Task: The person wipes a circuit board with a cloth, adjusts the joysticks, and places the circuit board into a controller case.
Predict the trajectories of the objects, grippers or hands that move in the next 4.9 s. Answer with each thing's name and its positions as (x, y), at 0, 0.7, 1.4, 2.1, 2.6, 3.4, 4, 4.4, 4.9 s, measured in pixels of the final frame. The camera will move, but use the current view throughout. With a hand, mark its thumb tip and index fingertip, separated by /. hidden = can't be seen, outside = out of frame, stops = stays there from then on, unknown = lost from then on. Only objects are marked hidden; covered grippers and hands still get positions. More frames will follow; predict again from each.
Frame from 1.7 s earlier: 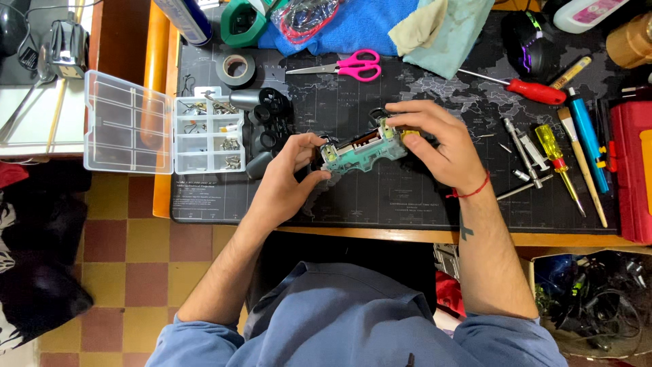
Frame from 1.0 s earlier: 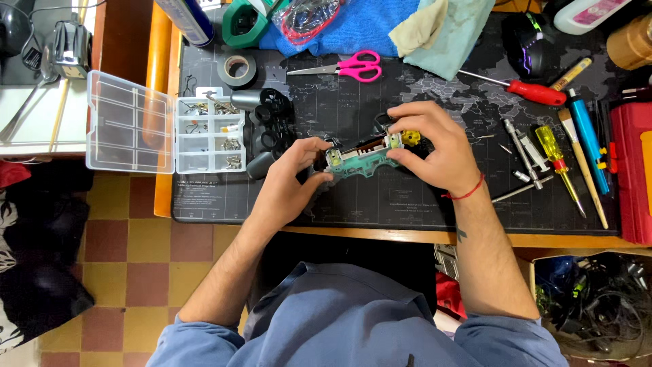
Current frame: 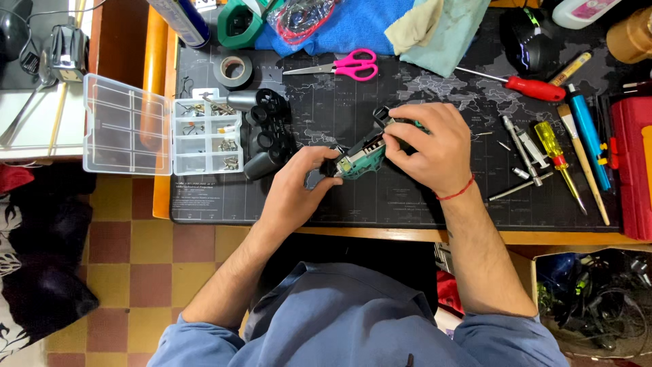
left hand: (339, 177)/(337, 149) (342, 176)/(337, 144) (343, 178)/(335, 143) (335, 172)/(324, 134) (334, 181)/(320, 133) (370, 129)/(371, 127) (367, 123)/(374, 122) stops
right hand: (393, 125)/(387, 129) (386, 123)/(383, 133) (379, 127)/(377, 135) (388, 128)/(387, 110) (388, 130)/(389, 127) (388, 137)/(390, 129) (389, 140)/(393, 131) (385, 144)/(398, 135) (389, 144)/(399, 138)

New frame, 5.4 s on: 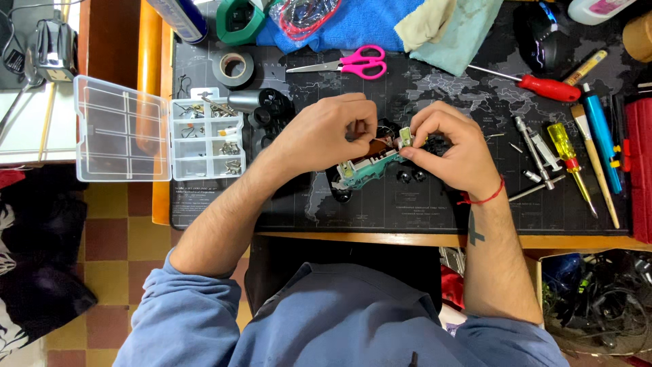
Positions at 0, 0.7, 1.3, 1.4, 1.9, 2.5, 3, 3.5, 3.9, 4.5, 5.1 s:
controller circuit board assembly: (373, 164) (372, 164) (375, 160) (374, 158) (369, 140) (385, 136) (399, 135) (402, 138) (405, 139) (409, 141) (410, 146)
left hand: (364, 137)/(366, 136) (366, 133)/(386, 112) (374, 138)/(389, 122) (373, 137)/(386, 121) (361, 116)/(365, 101) (373, 116)/(371, 100) (380, 123)/(377, 109) (388, 127)/(380, 103) (387, 130)/(375, 97) (388, 127)/(402, 80) (391, 141)/(405, 89)
right hand: (401, 146)/(415, 145) (399, 146)/(413, 145) (400, 149)/(410, 117) (398, 150)/(406, 116) (396, 134)/(400, 98) (405, 127)/(386, 122) (415, 126)/(401, 126) (418, 130)/(405, 135) (422, 127)/(414, 130) (420, 136)/(417, 137) (423, 144)/(422, 147)

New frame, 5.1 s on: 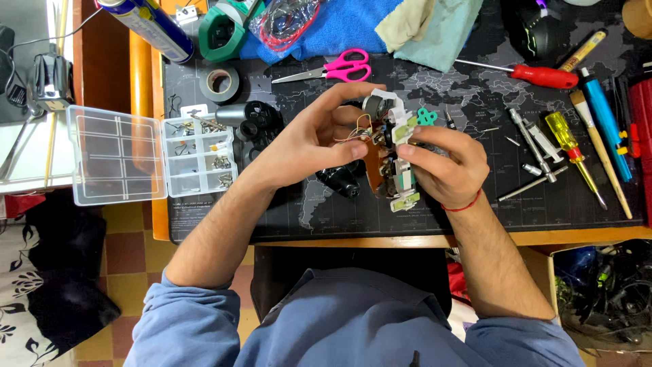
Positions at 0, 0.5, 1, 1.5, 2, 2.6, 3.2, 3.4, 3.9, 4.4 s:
controller circuit board assembly: (390, 150) (391, 149) (396, 151) (396, 158) (387, 160) (384, 164) (398, 157) (398, 160) (386, 151) (385, 143)
left hand: (366, 147)/(378, 94) (366, 149)/(378, 88) (380, 171)/(388, 98) (382, 177)/(393, 117) (369, 140)/(383, 92) (369, 137)/(384, 110) (363, 134)/(382, 92) (378, 158)/(388, 113) (376, 156)/(371, 124) (373, 149)/(362, 123)
right hand: (405, 146)/(403, 150) (406, 143)/(401, 146) (403, 154)/(405, 160) (400, 172)/(406, 166) (406, 151)/(397, 155) (399, 150)/(392, 151) (409, 140)/(406, 145) (402, 144)/(403, 146) (407, 142)/(401, 147) (399, 161)/(404, 145)

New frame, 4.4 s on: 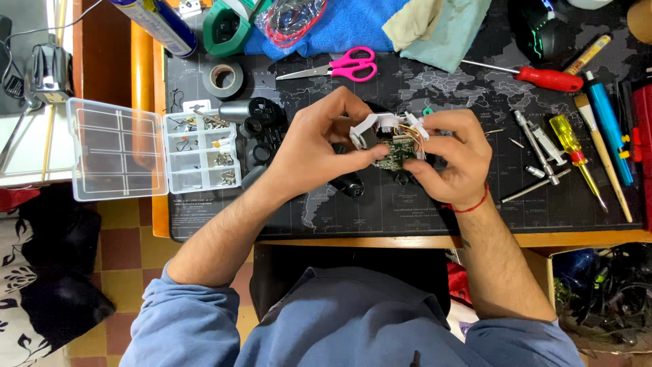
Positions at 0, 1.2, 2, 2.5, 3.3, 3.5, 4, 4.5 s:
controller circuit board assembly: (393, 143) (400, 146) (403, 144) (405, 140) (393, 132) (393, 132) (394, 125) (394, 121)
left hand: (381, 149)/(371, 122) (399, 181)/(391, 144) (400, 178)/(397, 145) (388, 166)/(398, 148) (370, 117)/(371, 92) (368, 116)/(368, 94) (373, 124)/(366, 97) (373, 125)/(377, 121)
right hand: (407, 161)/(411, 145) (413, 156)/(415, 155) (412, 153)/(419, 158) (419, 148)/(424, 164) (409, 138)/(407, 129) (411, 135)/(409, 127) (411, 131)/(410, 117) (405, 135)/(426, 110)

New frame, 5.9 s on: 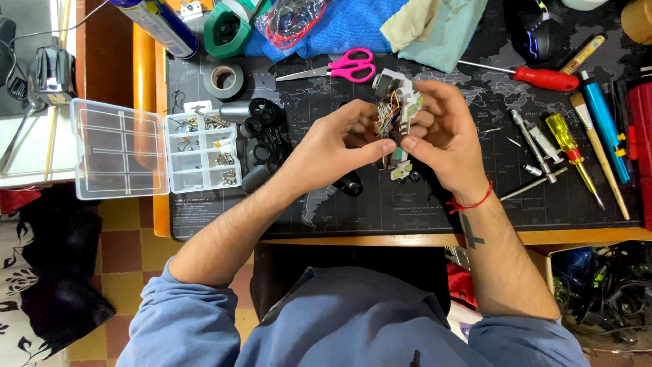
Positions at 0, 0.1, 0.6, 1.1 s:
left hand: (391, 147)/(385, 118) (392, 147)/(384, 120) (391, 138)/(376, 119) (379, 120)/(364, 125)
right hand: (399, 141)/(418, 84) (398, 143)/(417, 84) (404, 130)/(407, 90) (412, 123)/(402, 94)

